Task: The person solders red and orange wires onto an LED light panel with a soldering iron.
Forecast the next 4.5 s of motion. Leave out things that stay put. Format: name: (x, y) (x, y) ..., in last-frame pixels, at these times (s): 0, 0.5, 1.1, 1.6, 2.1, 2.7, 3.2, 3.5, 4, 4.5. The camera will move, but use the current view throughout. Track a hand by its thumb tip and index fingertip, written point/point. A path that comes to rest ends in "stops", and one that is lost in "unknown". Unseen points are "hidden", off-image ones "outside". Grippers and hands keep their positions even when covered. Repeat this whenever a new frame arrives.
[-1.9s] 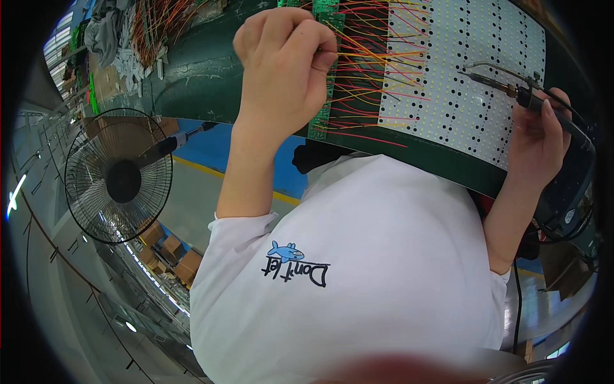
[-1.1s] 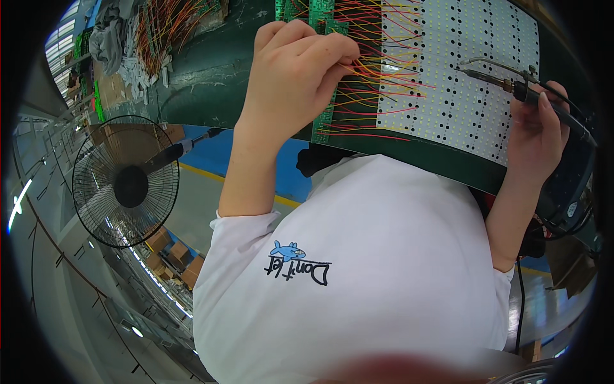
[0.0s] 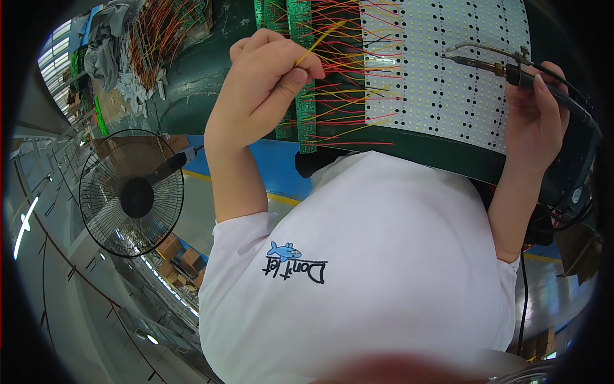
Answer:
black soldering iron with solder feed tube: (518, 77) (522, 78) (517, 80) (489, 91) (483, 89) (473, 87) (488, 85) (492, 84) (494, 82) (484, 93)
yellow wire pair: (318, 42) (375, 87) (383, 88) (394, 93) (394, 90) (393, 89) (392, 90) (394, 92) (393, 86) (393, 93)
left hand: (303, 72)/(311, 73) (347, 80)/(357, 79) (364, 86)/(367, 82) (381, 82)/(377, 76) (382, 81)/(378, 74) (380, 81)/(379, 76) (377, 85)/(378, 77) (379, 99)/(381, 86) (379, 87)/(378, 79) (382, 91)/(381, 85)
right hand: (540, 84)/(537, 62) (542, 83)/(538, 61) (537, 81)/(536, 61) (505, 90)/(512, 66) (492, 83)/(505, 63) (480, 88)/(495, 67) (501, 84)/(510, 59) (506, 80)/(512, 57) (511, 81)/(516, 54) (502, 96)/(507, 67)

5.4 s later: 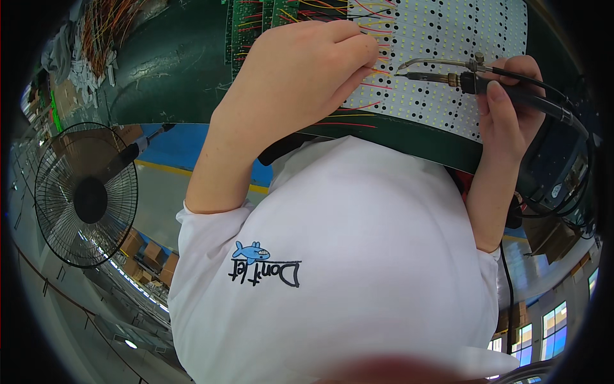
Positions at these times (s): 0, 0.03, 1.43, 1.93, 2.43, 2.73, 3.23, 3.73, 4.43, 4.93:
black soldering iron with solder feed tube: (475, 84) (474, 84) (464, 81) (465, 81) (466, 81) (477, 79) (473, 81) (465, 82) stops
right hand: (490, 86)/(502, 63) (488, 85)/(501, 62) (475, 83)/(488, 61) (477, 84)/(491, 59) (477, 82)/(492, 57) (493, 80)/(502, 55) (488, 80)/(499, 53) (478, 87)/(490, 58) stops

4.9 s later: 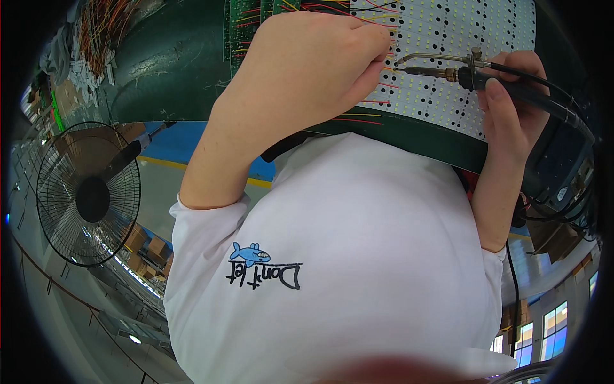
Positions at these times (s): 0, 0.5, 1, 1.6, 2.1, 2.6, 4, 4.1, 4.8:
black soldering iron with solder feed tube: (473, 80) (484, 77) (496, 79) (505, 75) (507, 72) (510, 75) (486, 81) stops
yellow wire pair: (387, 67) (383, 67) (358, 58) (358, 58) hidden hidden hidden hidden hidden
red wire: hidden hidden hidden (363, 62) (334, 57) (346, 57) (380, 75) (381, 75) (385, 74)
yellow wire pair: hidden hidden hidden hidden (336, 63) (343, 67) (392, 68) stops
left hand: (370, 61)/(367, 55) (368, 64)/(368, 58) (298, 84)/(303, 61) (316, 66)/(324, 53) (294, 63)/(293, 60) (300, 69)/(310, 75) (374, 67)/(377, 61) (374, 67)/(375, 60) (381, 69)/(382, 61)
right hand: (485, 87)/(499, 57) (502, 80)/(511, 52) (515, 88)/(523, 56) (523, 77)/(530, 52) (528, 84)/(531, 60) (532, 86)/(534, 63) (501, 87)/(511, 61) (500, 82)/(509, 59) (502, 84)/(514, 61)

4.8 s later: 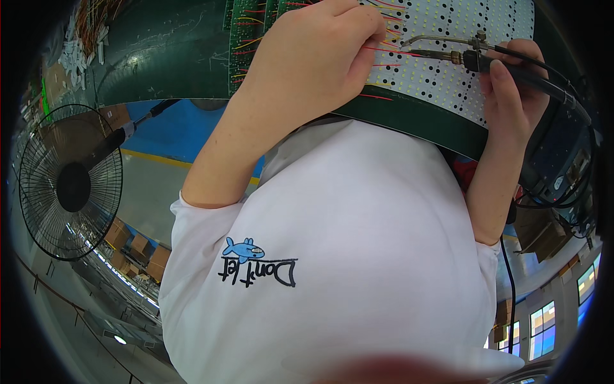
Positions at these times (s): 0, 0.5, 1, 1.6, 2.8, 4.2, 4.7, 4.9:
black soldering iron with solder feed tube: (478, 62) (499, 64) (502, 69) (487, 73) (482, 71) (511, 74) (514, 70) (515, 70)
yellow wire pair: (389, 42) (401, 60) (395, 56) (397, 60) (396, 59) hidden hidden hidden
green circuit board with wires: hidden hidden hidden hidden hidden (298, 11) (285, 13) (287, 11)
left hand: (374, 43)/(376, 35) (386, 64)/(393, 51) (377, 60)/(390, 48) (387, 50)/(388, 40) (388, 51)/(388, 42) (299, 64)/(292, 51) (273, 31)/(261, 33) (269, 27)/(260, 32)
right hand: (494, 67)/(506, 46) (520, 75)/(523, 48) (526, 77)/(529, 49) (507, 73)/(513, 57) (498, 75)/(510, 54) (532, 81)/(531, 51) (533, 75)/(531, 49) (535, 81)/(533, 52)

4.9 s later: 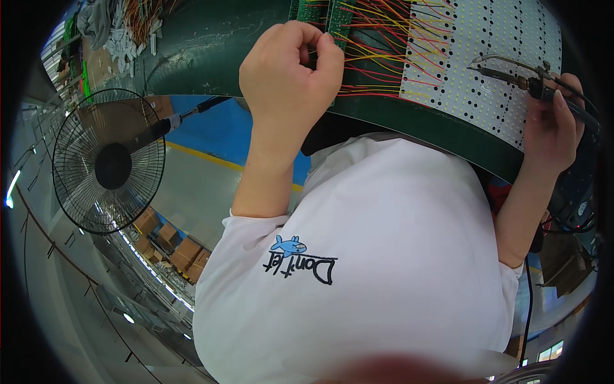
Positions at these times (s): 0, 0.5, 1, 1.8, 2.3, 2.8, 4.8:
black soldering iron with solder feed tube: (542, 90) (544, 93) (544, 93) (541, 91) (542, 90) (544, 93) (508, 95)
green circuit board with wires: (339, 27) (350, 19) stops
yellow wire pair: hidden (378, 62) (377, 64) (406, 90) (422, 93) (427, 88) (430, 83)
red wire: hidden hidden (382, 79) (407, 96) (427, 93) hidden hidden
left hand: (323, 40)/(314, 44) (348, 71)/(350, 60) (347, 75)/(352, 70) (373, 89)/(382, 82) (402, 81)/(415, 76) (409, 77)/(408, 71) (410, 80)/(408, 76)
right hand: (559, 101)/(557, 71) (561, 105)/(559, 75) (562, 99)/(558, 73) (559, 98)/(559, 72) (560, 99)/(560, 73) (561, 103)/(562, 75) (519, 95)/(528, 78)

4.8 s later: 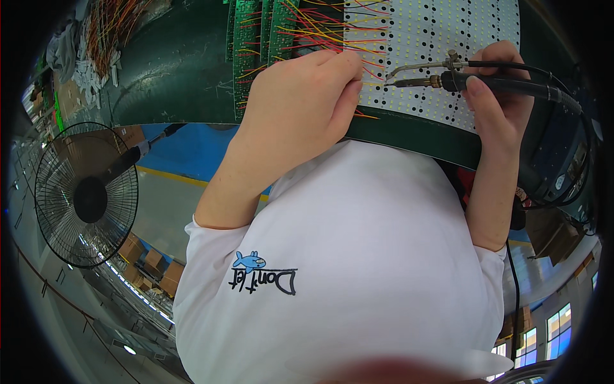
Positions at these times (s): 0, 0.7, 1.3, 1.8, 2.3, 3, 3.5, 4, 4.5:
black soldering iron with solder feed tube: (458, 82) (479, 83) (472, 113) (466, 112) (461, 108) (484, 111) (492, 109) (501, 109) (500, 107)
red wire: hidden (371, 101) (378, 97) (376, 94) (376, 94) (336, 84) stops
left hand: (350, 85)/(348, 81) (352, 95)/(353, 87) (360, 95)/(362, 92) (357, 94)/(358, 91) (356, 93)/(358, 91) (350, 106)/(355, 102) (271, 81)/(261, 83) (275, 77)/(263, 84) (288, 118)/(288, 111)
right hand: (469, 80)/(479, 60) (498, 87)/(502, 67) (488, 119)/(502, 110) (481, 117)/(499, 107) (475, 113)/(491, 101) (502, 123)/(511, 98) (509, 122)/(516, 95) (516, 126)/(521, 98) (517, 124)/(522, 95)

